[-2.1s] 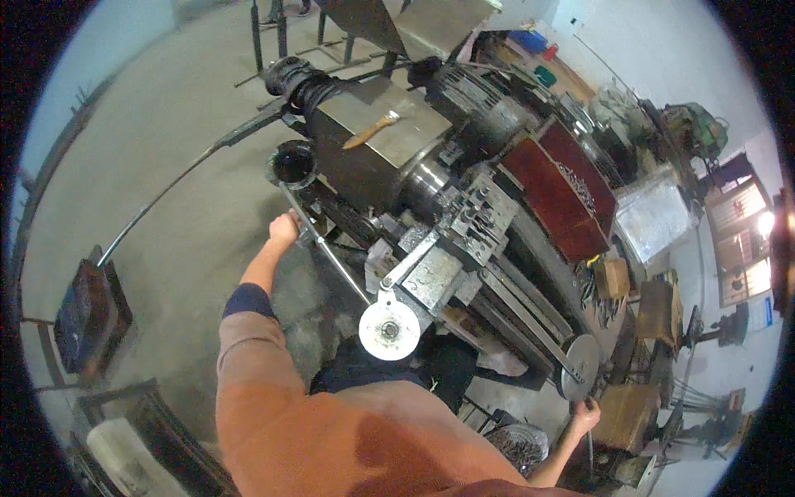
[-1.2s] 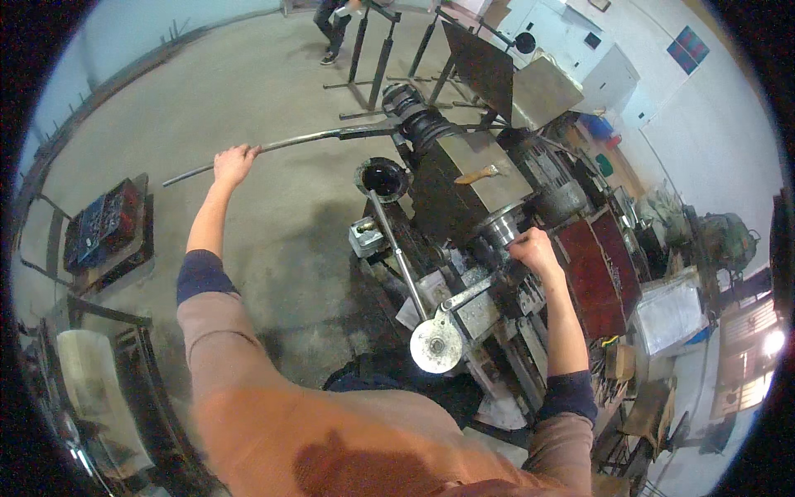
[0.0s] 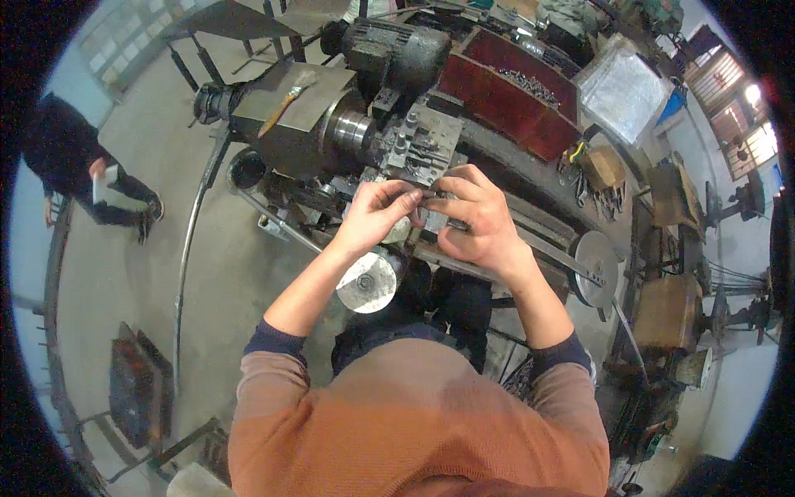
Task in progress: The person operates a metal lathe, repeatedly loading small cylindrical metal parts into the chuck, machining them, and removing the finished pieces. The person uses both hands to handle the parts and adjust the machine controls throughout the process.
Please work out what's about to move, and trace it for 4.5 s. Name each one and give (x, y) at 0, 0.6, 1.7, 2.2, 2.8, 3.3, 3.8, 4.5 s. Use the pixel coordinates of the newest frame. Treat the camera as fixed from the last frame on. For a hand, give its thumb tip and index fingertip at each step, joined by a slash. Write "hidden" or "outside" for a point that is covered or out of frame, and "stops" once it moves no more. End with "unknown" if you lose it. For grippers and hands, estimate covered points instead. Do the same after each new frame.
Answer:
small cylindrical metal part: (426, 193) (439, 200) (435, 208) (437, 217) (444, 216) (447, 210) (555, 107) hidden
left hand: (420, 195)/(424, 205) (426, 197)/(439, 215) (431, 208)/(429, 215) (434, 226)/(435, 210) (440, 221)/(444, 216) (430, 216)/(432, 208) (321, 210)/(322, 201) (306, 211)/(298, 198)
right hand: (447, 228)/(434, 204) (451, 233)/(442, 210) (450, 243)/(439, 219) (454, 253)/(443, 231) (465, 262)/(444, 231) (466, 248)/(451, 223) (552, 132)/(553, 108) (566, 377)/(574, 370)

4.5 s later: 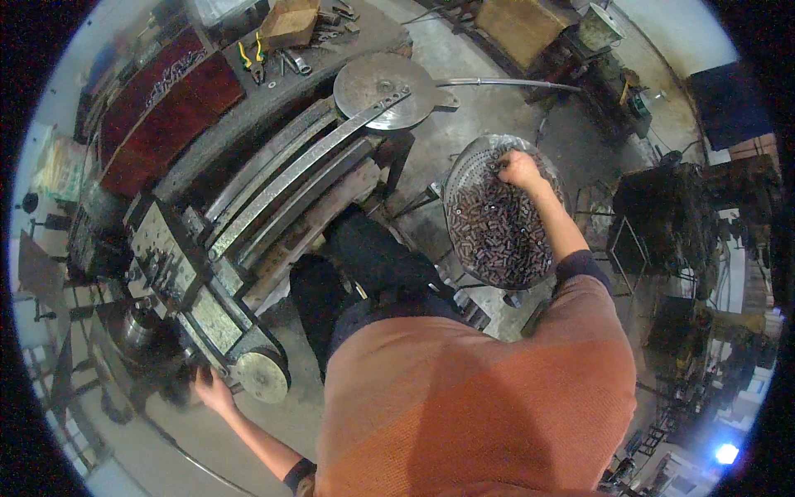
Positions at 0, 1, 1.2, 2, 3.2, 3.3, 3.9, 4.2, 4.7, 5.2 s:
long steel chuck lever: (174, 445) (174, 445) (174, 445) (174, 445) (199, 482) stops
steel lever with gray disc: (503, 82) (503, 82) (503, 82) (503, 82) (503, 82) (503, 82) (503, 82) (499, 79) (488, 118) (484, 119)
lathe carriage with tool post: (165, 255) (165, 255) (165, 255) (165, 255) (165, 255) (165, 255) (165, 255) (189, 222) (183, 233) (183, 237)
small metal switch handle: hidden hidden hidden (213, 405) (213, 405) (213, 405) (222, 390) (215, 392) stops
small cylindrical metal part: (503, 163) (360, 173) (309, 200) (228, 240) (189, 214) (182, 223) (186, 246) hidden hidden hidden
left hand: (210, 368)/(199, 367) (208, 327)/(203, 317) (254, 296)/(255, 287) (183, 349)/(192, 346) (213, 495)/(212, 493) (210, 489)/(204, 489) (216, 391)/(215, 388) (199, 409)/(202, 407) (191, 389)/(191, 389) (188, 393)/(188, 391)
right hand: (502, 172)/(501, 158) (373, 238)/(338, 211) (303, 283)/(263, 277) (205, 335)/(190, 347) (153, 298)/(151, 289) (154, 303)/(150, 298) (369, 98)/(352, 84) (494, 84)/(497, 75) (497, 133)/(506, 126) (494, 136)/(503, 129)

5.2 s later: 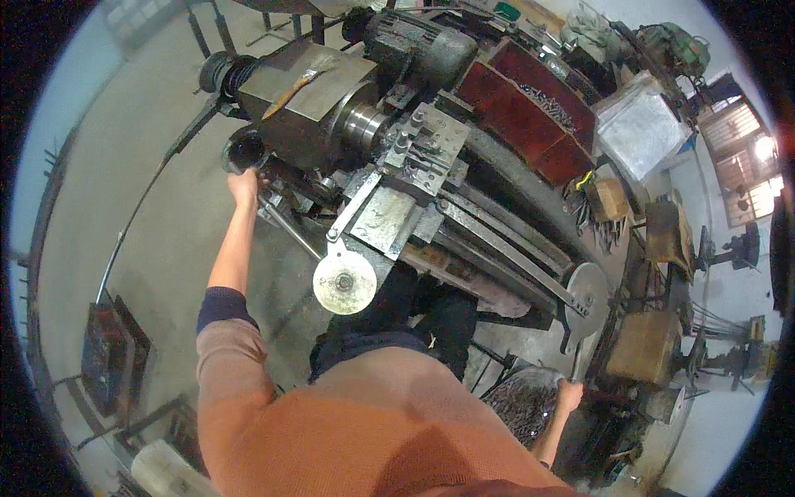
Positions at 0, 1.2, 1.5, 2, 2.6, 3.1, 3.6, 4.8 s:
long steel chuck lever: (153, 183) (153, 183) (153, 183) (153, 183) (153, 183) (153, 177) (177, 195) (174, 196)
steel lever with pale disc: (283, 224) (254, 269) stops
steel lever with gray disc: (575, 370) (575, 374) (587, 367) (612, 361) (614, 358) (608, 370) stops
lathe carriage with tool post: (422, 152) (421, 171) (412, 167) (420, 169) (411, 174) stops
left hand: (253, 168)/(254, 168) (194, 247)/(189, 243) (191, 249)/(189, 250) (243, 201)/(237, 194) (256, 205)/(253, 200) (150, 175)/(144, 173) (176, 234)/(163, 235) (167, 208)/(161, 207)
right hand: (564, 382)/(570, 385) (566, 384)/(570, 391) (582, 374)/(589, 381) (593, 355)/(612, 353) (602, 330)/(615, 321) (399, 140)/(393, 127) (382, 133)/(383, 123) (385, 143)/(385, 135)

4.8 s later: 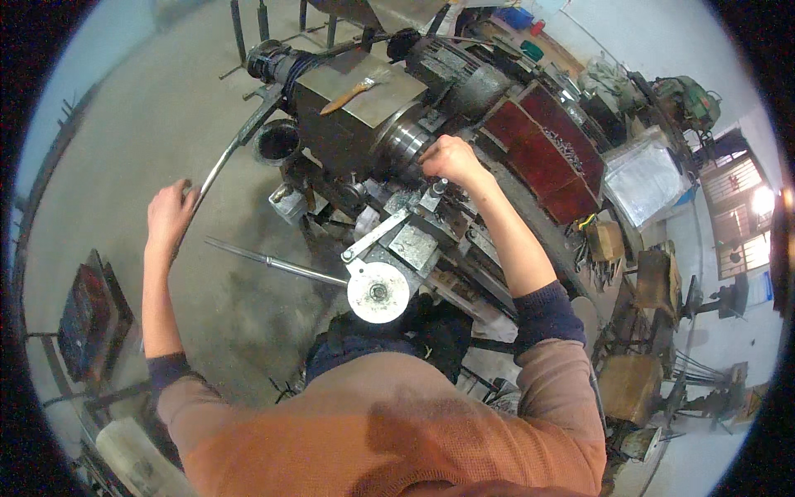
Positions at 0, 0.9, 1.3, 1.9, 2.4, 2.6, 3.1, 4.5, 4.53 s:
long steel chuck lever: (211, 178) (178, 158) stops
steel lever with pale disc: (276, 263) (276, 263) (276, 263) (275, 277) (283, 265) (280, 265) (316, 227) (314, 216) (314, 216)
steel lever with gray disc: (598, 398) hidden hidden (583, 401) (563, 393) (567, 393) (571, 395) (595, 397) (595, 397)
lathe carriage with tool post: (450, 209) (450, 209) (450, 209) (454, 196) (462, 193) (461, 192) (467, 184) stops
left hand: (199, 188)/(190, 185) (237, 168)/(233, 158) (270, 187)/(273, 182) (214, 236)/(210, 239) (217, 208)/(216, 208) (207, 219)/(207, 216) (279, 164)/(277, 164) (291, 199)/(283, 198) (292, 199)/(285, 197)
right hand: (428, 168)/(427, 161) (454, 166)/(450, 151) (577, 284)/(579, 272) (570, 393)/(578, 392) (553, 403)/(558, 403) (559, 401)/(568, 402) (565, 400)/(569, 404) (540, 389)/(551, 384) (541, 389)/(551, 384)

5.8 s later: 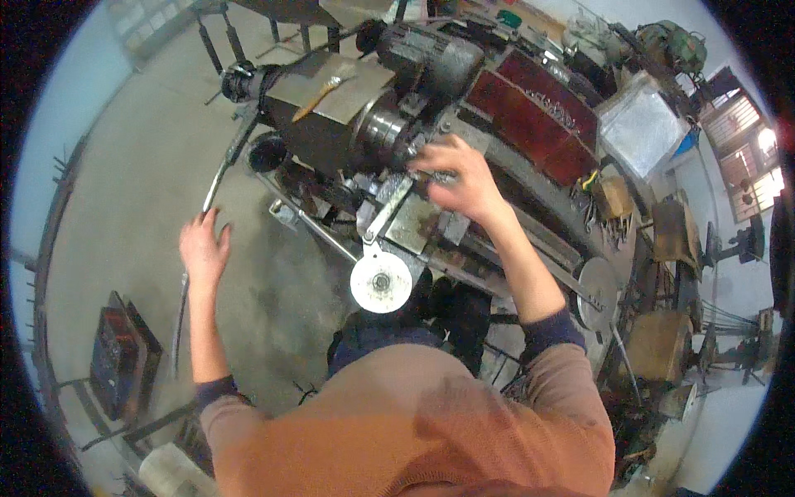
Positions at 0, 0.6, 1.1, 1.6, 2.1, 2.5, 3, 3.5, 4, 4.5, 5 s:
long steel chuck lever: (210, 199) (227, 197) (227, 197) (227, 197) (227, 197) (227, 197) (227, 197) (227, 197) (227, 197) (227, 197) (198, 216)
small cylindrical metal part: (411, 159) (471, 266) (478, 261) (525, 200) hidden hidden hidden hidden hidden hidden hidden
small cylindrical metal part: hidden hidden hidden hidden hidden hidden (557, 378) (521, 300) (485, 265) (415, 140) (411, 140)
left hand: (232, 227)/(220, 212) (462, 269)/(475, 260) (469, 263)/(476, 257) (399, 223)/(405, 215) (322, 207)/(318, 200) (320, 195)/(312, 186) (322, 195)/(317, 188) (450, 248)/(451, 234) (488, 275)/(471, 275) (272, 180)/(265, 164) (199, 250)/(187, 248)
right hand: (435, 192)/(421, 169) (478, 304)/(468, 278) (480, 296)/(472, 272) (528, 225)/(527, 202) (521, 274)/(530, 250) (551, 391)/(559, 387) (548, 388)/(555, 383) (521, 354)/(537, 322) (493, 315)/(488, 287) (425, 163)/(416, 147) (411, 154)/(403, 143)

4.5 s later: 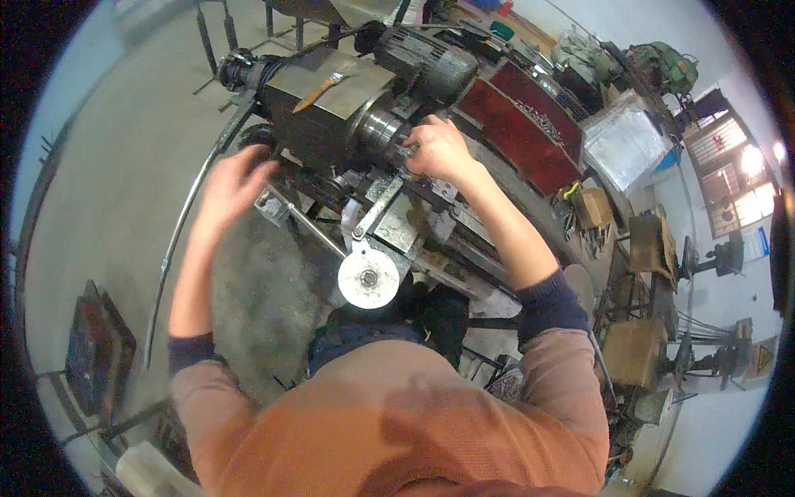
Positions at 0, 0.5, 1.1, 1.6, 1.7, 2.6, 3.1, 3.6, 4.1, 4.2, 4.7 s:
long steel chuck lever: (190, 201) (190, 200) (157, 170) (171, 167) stops
steel lever with pale disc: (302, 217) (302, 217) (302, 217) (302, 217) (302, 217) (304, 225) (305, 225) (285, 222) (266, 269) stops
steel lever with gray disc: (601, 360) (601, 360) (601, 360) (601, 360) (601, 360) (569, 369) (567, 367) (589, 367) (569, 370) (567, 367) (583, 368)
lathe carriage with tool post: (437, 189) (437, 189) (437, 189) (437, 189) (437, 189) (438, 163) (441, 159) (436, 162) (431, 178) stops
left hand: (271, 167)/(265, 152) (186, 236)/(174, 233) (144, 182)/(142, 177) (252, 199)/(255, 193) (248, 199)/(251, 193) (265, 166)/(263, 166) (265, 165)/(265, 169) (235, 178)/(232, 176) (199, 248)/(195, 244) (200, 242)/(196, 238) (198, 245)/(198, 250)
right hand: (420, 164)/(411, 149) (405, 155)/(397, 144) (409, 153)/(405, 142) (549, 272)/(553, 255) (569, 292)/(575, 279) (561, 378)/(566, 379) (557, 378)/(564, 380) (581, 360)/(589, 364) (560, 377)/(564, 385) (559, 377)/(562, 384) (576, 367)/(584, 373)

